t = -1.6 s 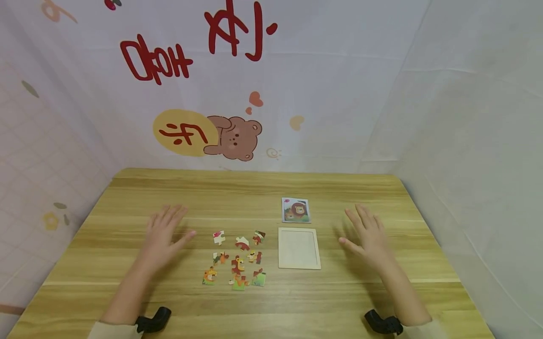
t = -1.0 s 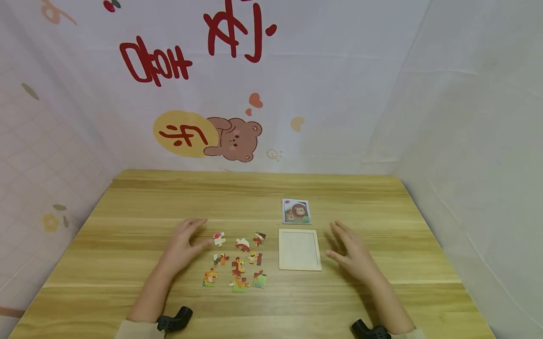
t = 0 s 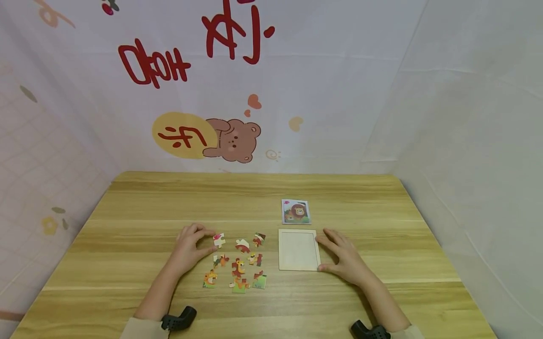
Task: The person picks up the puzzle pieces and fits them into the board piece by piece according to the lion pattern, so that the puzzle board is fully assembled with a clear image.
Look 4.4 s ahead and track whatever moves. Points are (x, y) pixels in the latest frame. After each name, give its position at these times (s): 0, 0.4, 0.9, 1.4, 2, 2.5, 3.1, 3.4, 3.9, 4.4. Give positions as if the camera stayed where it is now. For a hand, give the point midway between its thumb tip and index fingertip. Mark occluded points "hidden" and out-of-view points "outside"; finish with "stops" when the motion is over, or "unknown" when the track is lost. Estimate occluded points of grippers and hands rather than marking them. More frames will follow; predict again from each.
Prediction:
cream puzzle piece with pink mark: (219, 239) (219, 240) (224, 240) (243, 242) (268, 244) (282, 242) (288, 239) stops
left hand: (214, 244) (215, 244) (219, 244) (240, 247) (266, 247) (281, 244) (286, 242) stops

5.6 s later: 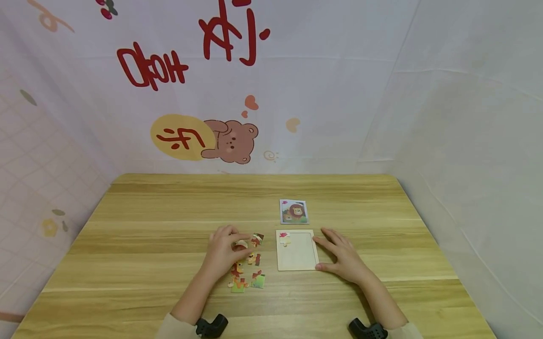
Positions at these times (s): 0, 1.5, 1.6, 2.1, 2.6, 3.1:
cream puzzle piece with brown mane: (241, 245) (241, 245) (241, 245) (244, 243) (258, 241) (277, 240)
left hand: (251, 247) (240, 248) (240, 249) (242, 247) (256, 245) (275, 242)

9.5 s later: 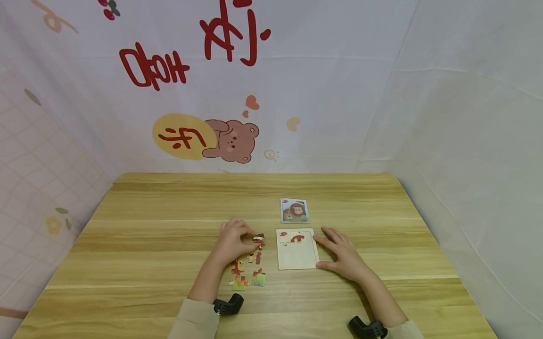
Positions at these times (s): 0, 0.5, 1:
puzzle piece with dark green corner: (258, 239) (274, 240) (289, 238)
left hand: (257, 244) (272, 243) (287, 241)

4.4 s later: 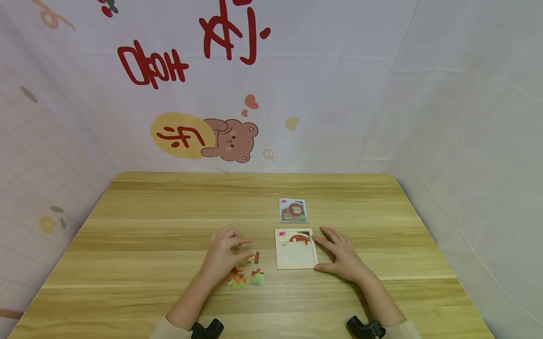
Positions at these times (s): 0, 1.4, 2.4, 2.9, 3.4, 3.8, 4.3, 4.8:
green, cream and orange puzzle piece: hidden (219, 258) (237, 255) (254, 251) (269, 249) (279, 249) (285, 248) (285, 248)

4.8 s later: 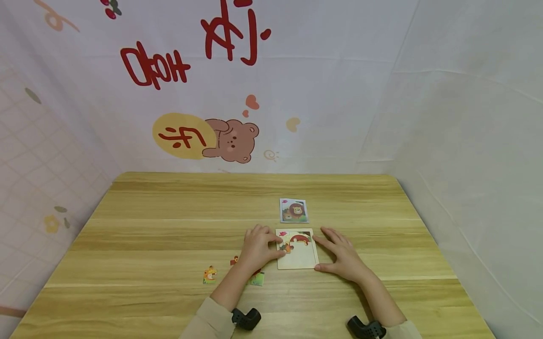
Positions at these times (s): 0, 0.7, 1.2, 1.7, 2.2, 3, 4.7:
brown and yellow lion-face puzzle piece: (233, 261) (233, 261) (233, 261) (233, 261) (233, 261) (237, 264) (266, 253)
left hand: (284, 250) (285, 250) (285, 249) (275, 252) (252, 260) (231, 268) (263, 258)

